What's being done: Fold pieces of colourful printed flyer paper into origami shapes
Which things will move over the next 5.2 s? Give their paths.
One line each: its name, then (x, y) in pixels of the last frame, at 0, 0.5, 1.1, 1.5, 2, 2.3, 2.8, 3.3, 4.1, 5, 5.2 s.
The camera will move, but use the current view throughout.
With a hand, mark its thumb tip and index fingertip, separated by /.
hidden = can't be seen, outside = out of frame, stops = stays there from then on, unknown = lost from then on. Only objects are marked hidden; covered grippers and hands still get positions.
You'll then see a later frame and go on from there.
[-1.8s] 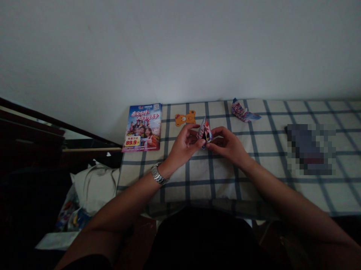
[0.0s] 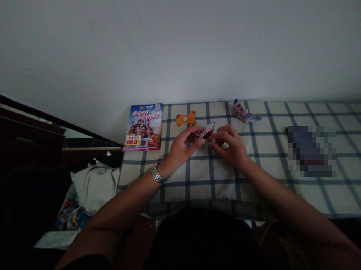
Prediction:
folded flyer paper boat: (205, 133) (208, 134) (208, 136) (208, 137) (209, 137) (209, 137) (206, 139) (205, 142) (206, 139) stops
left hand: (206, 141)/(204, 130) (206, 146)/(208, 138) (206, 146)/(208, 138) (206, 147)/(208, 139) (207, 147)/(209, 140) (207, 147)/(209, 140) (203, 141)/(204, 134) (202, 138)/(198, 126) (203, 139)/(200, 124) (204, 140)/(200, 127) (204, 141)/(199, 128)
right hand: (211, 144)/(209, 139) (213, 142)/(210, 140) (211, 143)/(209, 140) (211, 144)/(210, 144) (211, 144)/(209, 142) (211, 144)/(210, 144) (213, 141)/(210, 134) (211, 144)/(208, 136) (211, 142)/(209, 132) (212, 145)/(211, 135) (211, 146)/(209, 136)

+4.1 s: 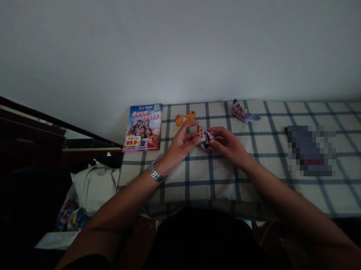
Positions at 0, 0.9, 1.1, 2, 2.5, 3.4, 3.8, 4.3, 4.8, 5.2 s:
left hand: (202, 139)/(199, 124) (203, 140)/(199, 127) (203, 141)/(198, 128) (198, 139)/(193, 124) (195, 139)/(195, 132) (196, 141)/(197, 137) (196, 142)/(197, 138) (196, 140)/(196, 137) stops
right hand: (210, 142)/(208, 132) (211, 145)/(210, 135) (210, 146)/(208, 136) (217, 135)/(218, 131) (217, 140)/(216, 138) (211, 146)/(206, 140) (210, 147)/(205, 141) (211, 147)/(209, 137) (243, 120)/(246, 113) (247, 121)/(251, 115)

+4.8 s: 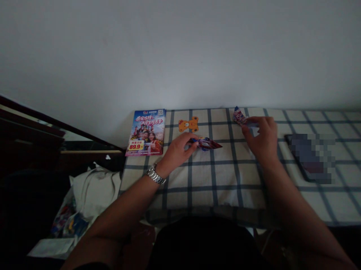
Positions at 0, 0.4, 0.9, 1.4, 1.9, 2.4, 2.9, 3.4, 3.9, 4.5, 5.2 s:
folded flyer paper boat: (206, 144) (206, 143) (206, 142) (204, 135) (200, 132) (204, 133) (205, 135) (206, 137) stops
folded flyer paper boat: (243, 120) (245, 121) (244, 122) (230, 125) (212, 139) (208, 141) (207, 143) stops
left hand: (197, 144)/(199, 140) (196, 145)/(200, 140) (196, 146)/(199, 142) (192, 137)/(192, 133) (189, 135)/(189, 128) (190, 138)/(192, 131) (193, 140)/(195, 133) (195, 141)/(196, 134) (195, 142)/(196, 135) (195, 143)/(198, 138) (195, 144)/(199, 137)
right hand: (244, 127)/(247, 120) (248, 128)/(252, 122) (249, 128)/(252, 125) (238, 131)/(241, 128) (224, 142)/(223, 138) (219, 146)/(218, 142) (217, 147)/(220, 138) (218, 149)/(220, 140) (218, 149)/(220, 143) (218, 148)/(219, 140) (218, 147)/(216, 139)

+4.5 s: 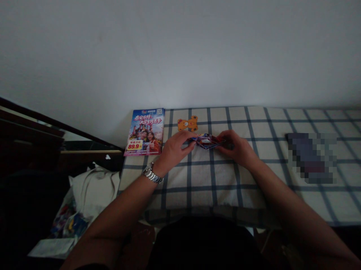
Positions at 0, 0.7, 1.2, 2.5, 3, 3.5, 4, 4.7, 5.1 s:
folded flyer paper boat: (205, 139) (205, 139) (204, 141) (205, 143) (206, 144) (205, 144) (204, 144) (206, 142) (238, 125)
folded flyer paper boat: (206, 144) (205, 143) (205, 145) (206, 148) (206, 148) (205, 148) (205, 147) (206, 146) (236, 128)
left hand: (194, 143)/(198, 137) (195, 143)/(199, 136) (195, 141)/(197, 137) (203, 155)/(203, 142) (202, 154)/(204, 141) (203, 154)/(204, 142) (204, 154)/(201, 140) (203, 153)/(203, 136) (200, 150)/(203, 138)
right hand: (217, 148)/(219, 139) (217, 146)/(216, 138) (213, 152)/(211, 135) (210, 156)/(209, 144) (210, 155)/(208, 143) (210, 155)/(208, 143) (210, 155)/(210, 144) (213, 150)/(212, 142) (241, 133)/(245, 129)

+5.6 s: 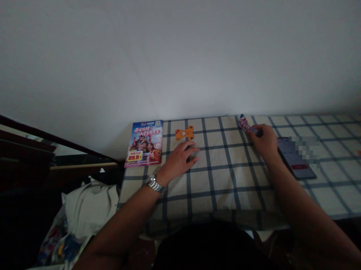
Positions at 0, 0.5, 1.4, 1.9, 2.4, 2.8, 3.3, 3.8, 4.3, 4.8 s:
colourful printed flyer sheet: (144, 143) (144, 143) (144, 143) (144, 143) (144, 143) (147, 143) (146, 144) (146, 146) (149, 147) (186, 154)
left hand: (197, 158)/(200, 151) (197, 159)/(200, 153) (197, 160)/(200, 153) (165, 157)/(168, 152) (152, 166)/(154, 158) (152, 167)/(154, 157) (148, 161)/(150, 158) (151, 166)/(150, 162) (151, 159)/(153, 157) (197, 175)/(199, 171)
right hand: (250, 131)/(253, 130) (251, 130)/(255, 124) (212, 150)/(208, 145) (212, 150)/(209, 145) (212, 150)/(209, 145) (212, 149)/(209, 144) (212, 149)/(209, 145) (212, 149)/(209, 145) (212, 149)/(208, 145) (214, 145)/(210, 141)

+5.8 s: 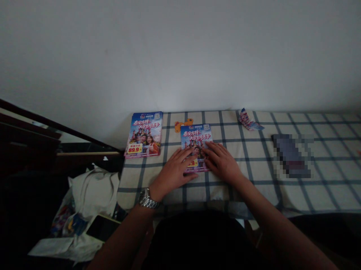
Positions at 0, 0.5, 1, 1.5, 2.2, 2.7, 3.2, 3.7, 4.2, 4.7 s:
left hand: (197, 176)/(199, 156) (196, 172)/(197, 160) (194, 163)/(194, 163) (196, 165)/(194, 160) (191, 157)/(194, 155) (191, 153)/(194, 143) (191, 148)/(194, 138) (191, 145)/(192, 134) stops
right hand: (206, 161)/(201, 149) (207, 161)/(202, 151) (209, 164)/(206, 160) (210, 160)/(208, 157) (212, 155)/(210, 154) (210, 150)/(209, 150) (211, 146)/(210, 146) (210, 143)/(209, 135) stops

